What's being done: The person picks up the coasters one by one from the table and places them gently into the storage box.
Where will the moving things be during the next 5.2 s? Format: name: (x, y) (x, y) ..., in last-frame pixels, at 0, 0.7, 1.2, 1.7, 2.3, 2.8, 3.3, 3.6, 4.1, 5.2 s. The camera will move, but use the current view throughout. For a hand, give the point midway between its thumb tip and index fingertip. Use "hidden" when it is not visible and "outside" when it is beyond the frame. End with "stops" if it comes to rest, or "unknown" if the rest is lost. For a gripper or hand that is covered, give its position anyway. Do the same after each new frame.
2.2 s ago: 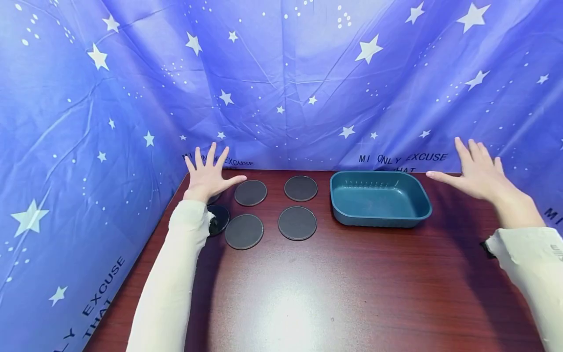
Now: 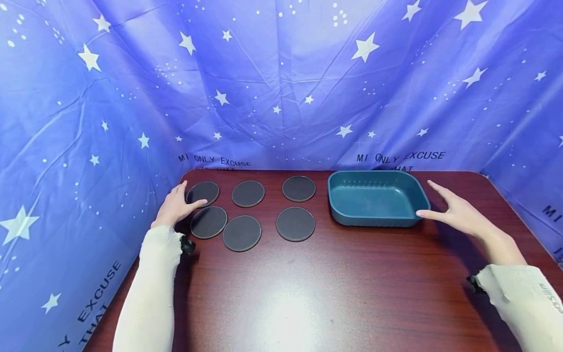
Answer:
black round coaster: (203, 194) (203, 194) (205, 193) (207, 191) (206, 189) (210, 190) (216, 181) (222, 180) (244, 180) (296, 179)
left hand: (198, 190) (193, 195) (198, 195) (203, 193) (194, 189) (199, 190) (203, 182) (209, 179) (231, 179) (282, 175)

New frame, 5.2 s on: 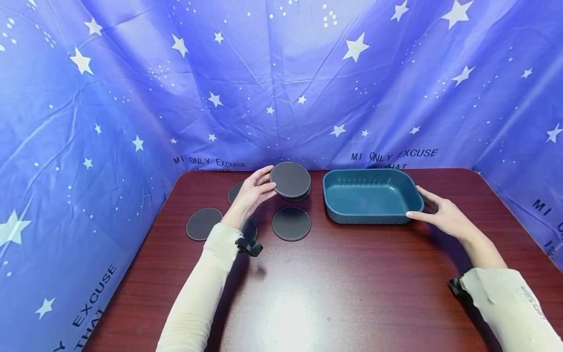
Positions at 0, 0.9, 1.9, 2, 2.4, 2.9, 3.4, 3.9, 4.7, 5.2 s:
black round coaster: (290, 179) (322, 182) (346, 184) (348, 185) (361, 185) (367, 189) (372, 197) stops
left hand: (277, 175) (310, 176) (334, 179) (337, 179) (351, 179) (359, 182) (366, 188) (366, 187) (371, 179) (369, 175)

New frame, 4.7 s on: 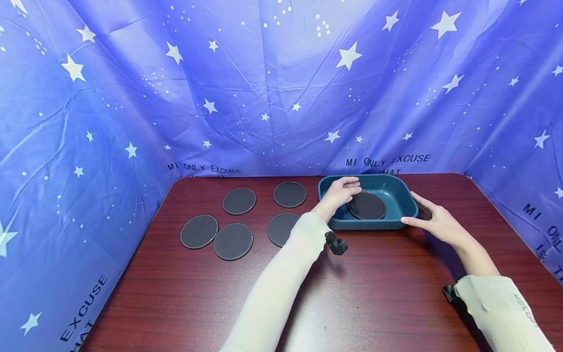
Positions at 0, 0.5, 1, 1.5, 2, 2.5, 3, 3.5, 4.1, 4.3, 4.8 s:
left hand: (365, 184) (363, 181) (350, 180) (330, 183) (305, 191) (268, 198) (228, 202) (195, 208) (185, 219) (187, 222) (197, 234)

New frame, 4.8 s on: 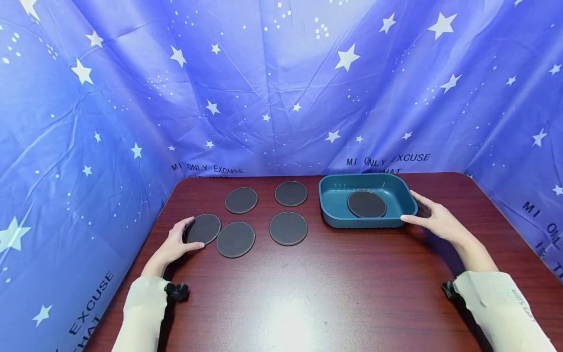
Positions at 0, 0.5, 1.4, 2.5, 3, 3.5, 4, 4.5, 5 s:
black round coaster: (202, 230) (202, 227) (200, 218) (210, 208) (221, 205) (232, 202) (243, 201) (254, 199) (270, 196)
left hand: (200, 232) (200, 228) (188, 220) (196, 209) (208, 204) (219, 201) (229, 200) (242, 197) (259, 194)

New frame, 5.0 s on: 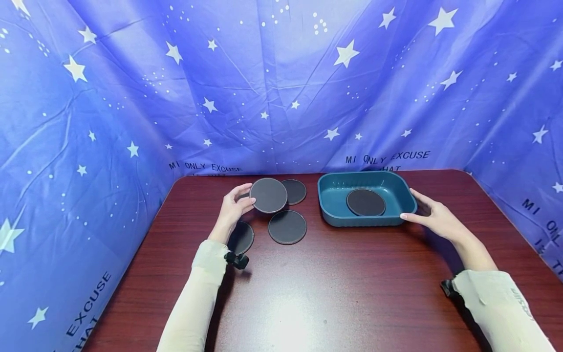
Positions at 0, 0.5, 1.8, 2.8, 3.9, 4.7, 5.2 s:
black round coaster: (268, 195) (288, 192) (345, 189) (365, 198) stops
left hand: (257, 193) (276, 189) (335, 182) (357, 190) (357, 178) (338, 182) (309, 193)

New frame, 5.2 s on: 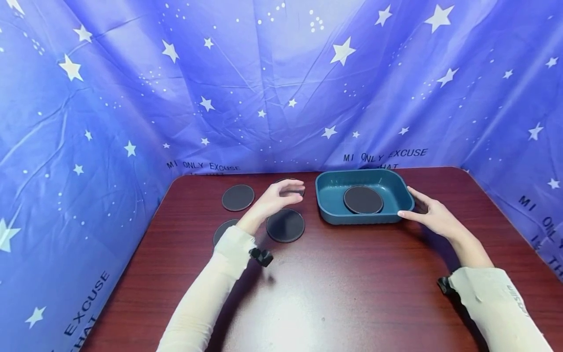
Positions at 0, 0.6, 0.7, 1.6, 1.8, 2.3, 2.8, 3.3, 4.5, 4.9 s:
black round coaster: (232, 237) (232, 237) (232, 237) (232, 237) (232, 237) (233, 237) (234, 236) (233, 235) (242, 229) (247, 223)
left hand: (307, 191) (264, 204) (257, 206) (228, 226) (228, 229) (232, 237) (231, 234) (226, 230) (232, 222) (238, 217)

